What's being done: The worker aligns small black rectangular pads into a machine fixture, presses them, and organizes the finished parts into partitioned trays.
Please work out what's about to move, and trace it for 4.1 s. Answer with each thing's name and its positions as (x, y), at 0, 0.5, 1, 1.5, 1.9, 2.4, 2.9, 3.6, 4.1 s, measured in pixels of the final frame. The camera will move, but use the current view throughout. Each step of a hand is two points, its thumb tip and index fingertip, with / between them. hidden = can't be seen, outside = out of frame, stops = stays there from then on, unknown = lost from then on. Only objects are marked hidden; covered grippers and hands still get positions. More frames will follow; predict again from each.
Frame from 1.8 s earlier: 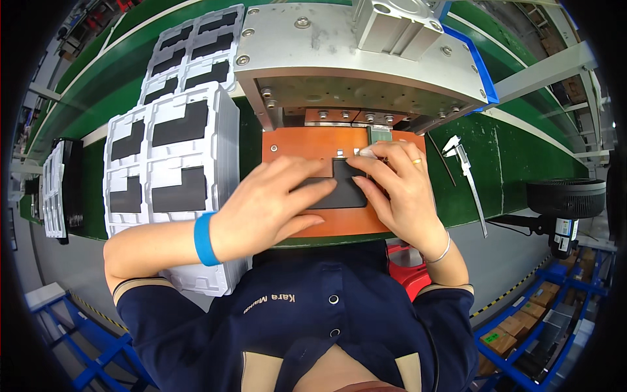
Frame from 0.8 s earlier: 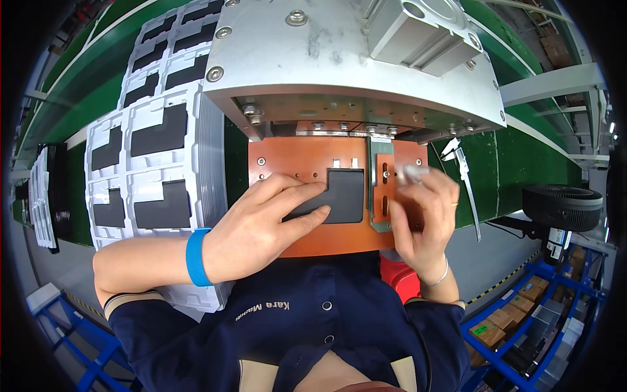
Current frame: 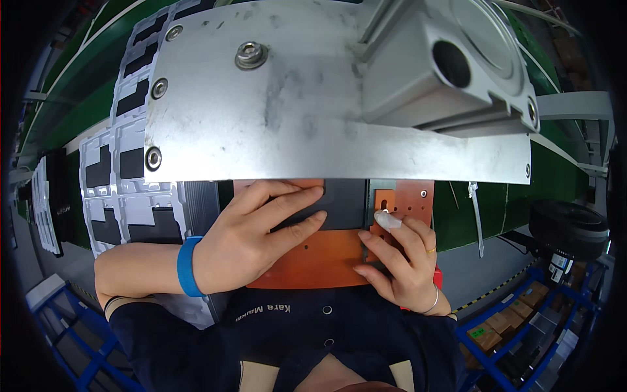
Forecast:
black L-shaped pad: (339, 208) (341, 209) (341, 206) (341, 204) (341, 200) (301, 212) (222, 225) (211, 232) (192, 254)
white partitioned tray of pads: (122, 196) (122, 196) (122, 196) (122, 196) (122, 196) (122, 196) (122, 196) (171, 157) (148, 170)
right hand: (355, 267)/(362, 237) (377, 271)/(386, 257) (376, 268)/(385, 258) (378, 263)/(388, 254) (399, 236)/(411, 219) (325, 209)/(316, 194) (279, 205)/(269, 190) (294, 237)/(280, 231) (379, 208)/(380, 200)

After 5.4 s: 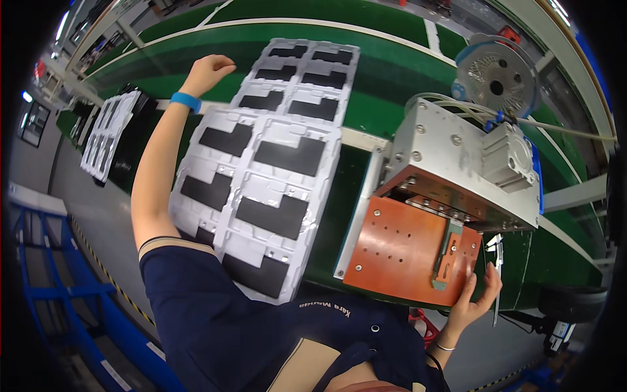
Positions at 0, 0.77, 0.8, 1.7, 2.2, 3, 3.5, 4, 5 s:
black L-shaped pad: (227, 140) (273, 173) (305, 197) (392, 268) (393, 269) (392, 248) (391, 255) (398, 262) (401, 252)
left hand: (232, 66)/(229, 66) (274, 170)/(252, 168) (307, 196)/(287, 188) (354, 282)/(385, 272) (349, 284)/(382, 272) (352, 263)/(382, 249) (347, 272)/(374, 256) (354, 276)/(381, 259) (356, 268)/(386, 257)
right hand: (476, 278)/(489, 265) (473, 269)/(481, 261) (472, 268)/(478, 260) (408, 257)/(409, 242) (423, 263)/(420, 248) (399, 292)/(411, 273) (392, 307)/(399, 292) (403, 330)/(412, 321) (381, 315)/(397, 293)

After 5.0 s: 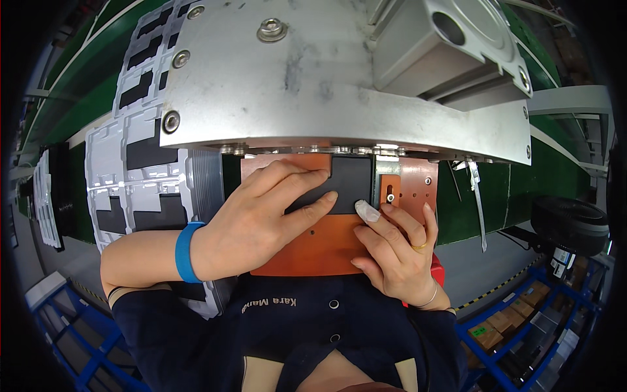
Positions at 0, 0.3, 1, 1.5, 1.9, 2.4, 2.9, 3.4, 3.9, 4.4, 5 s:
black L-shaped pad: (345, 189) (340, 197) (125, 135) (104, 159) stops
black L-shaped pad: (149, 153) (149, 153) (149, 153) (177, 123) (151, 138) (328, 209) (336, 217) (330, 215) (339, 189) (339, 199) (343, 198)
left hand: (300, 219)/(329, 200) (306, 218)/(341, 200) (133, 142)/(138, 120) (183, 128)/(181, 98) (152, 145)/(141, 138) (300, 215)/(304, 183) (290, 239)/(327, 221) (283, 232)/(315, 217) (288, 217)/(314, 198) (285, 236)/(313, 210) (289, 236)/(318, 208)
right hand: (349, 261)/(360, 234) (388, 244)/(395, 217) (420, 178)/(428, 164) (413, 181)/(421, 170) (380, 194)/(390, 185) (364, 197)/(364, 185) (357, 195)/(360, 166) (374, 198)/(380, 184) (353, 238)/(364, 213) (345, 264)/(349, 239) (355, 269)/(368, 249)

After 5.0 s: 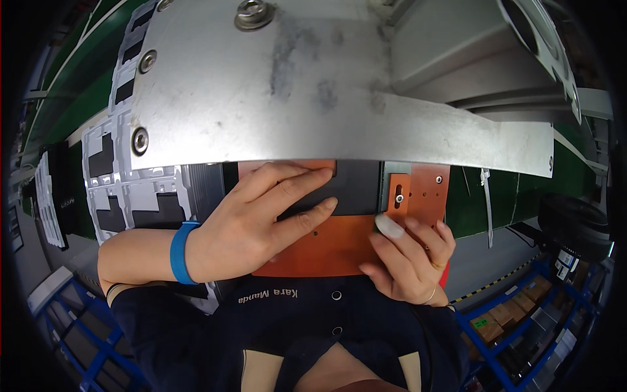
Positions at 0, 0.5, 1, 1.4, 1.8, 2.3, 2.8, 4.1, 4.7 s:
black L-shaped pad: (351, 192) (352, 183) (307, 185) (175, 115) (148, 144) stops
black L-shaped pad: (160, 214) (160, 214) (160, 214) (160, 214) (180, 189) (209, 208) (342, 201) (348, 178) (349, 185)
left hand: (294, 229)/(324, 201) (294, 217)/(332, 196) (271, 194)/(311, 193) (182, 117)/(195, 102) (199, 178)/(181, 159) (220, 203)/(200, 182) (308, 217)/(330, 183) (305, 202)/(331, 182) (305, 217)/(333, 196)
right hand: (361, 262)/(375, 242) (352, 249)/(364, 217) (430, 202)/(447, 179) (430, 174)/(441, 160) (430, 170)/(438, 158) (403, 182)/(412, 173) (370, 188)/(370, 170) (368, 220)/(378, 197) (361, 247)/(362, 223)

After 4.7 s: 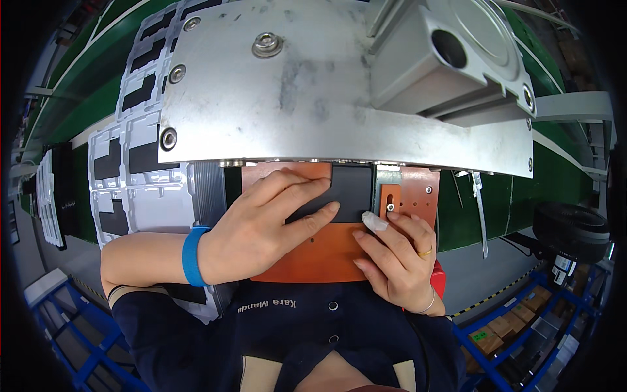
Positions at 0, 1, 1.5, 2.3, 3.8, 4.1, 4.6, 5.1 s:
black L-shaped pad: (346, 198) (350, 196) (341, 195) (167, 222) stops
black L-shaped pad: (114, 220) (114, 220) (114, 220) (114, 220) (334, 231) (330, 234) (339, 205) (345, 195)
left hand: (302, 229)/(329, 208) (298, 232)/(329, 204) (297, 216)/(332, 199) (129, 172)/(125, 157) (301, 239)/(335, 217) (302, 245)/(337, 220) (300, 222)/(324, 207) (295, 225)/(324, 201)
right hand: (357, 259)/(359, 235) (351, 261)/(368, 245) (374, 233)/(391, 213) (420, 185)/(428, 171) (355, 206)/(354, 181) (370, 212)/(375, 188) (372, 233)/(387, 208) (357, 248)/(365, 221)

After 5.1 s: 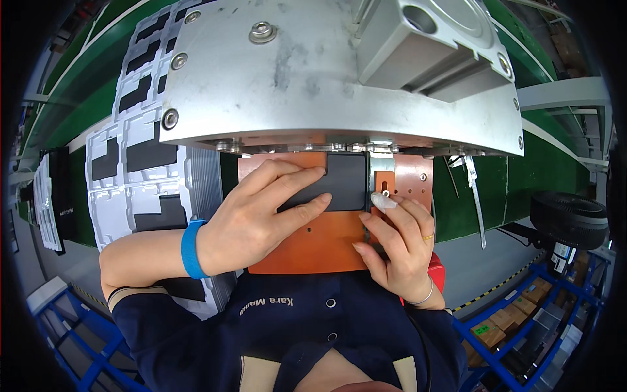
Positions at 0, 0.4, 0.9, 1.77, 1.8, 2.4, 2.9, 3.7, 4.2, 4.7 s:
black L-shaped pad: (341, 187) (340, 204) (338, 212) (341, 189) (341, 189) (344, 207) (347, 208) (349, 202) (350, 205) (350, 196)
left hand: (292, 221)/(320, 196) (286, 240)/(315, 214) (295, 247)/(326, 223) (293, 227)/(319, 202) (292, 227)/(318, 200) (300, 233)/(325, 214) (296, 238)/(321, 214) (299, 235)/(327, 211) (299, 236)/(327, 215) (298, 234)/(326, 208)
right hand: (356, 243)/(362, 215) (365, 252)/(372, 226) (380, 207)/(376, 179) (356, 252)/(366, 221) (356, 253)/(365, 222) (352, 266)/(361, 234) (370, 274)/(378, 259) (346, 272)/(358, 226) (347, 272)/(358, 227) (356, 260)/(364, 231)

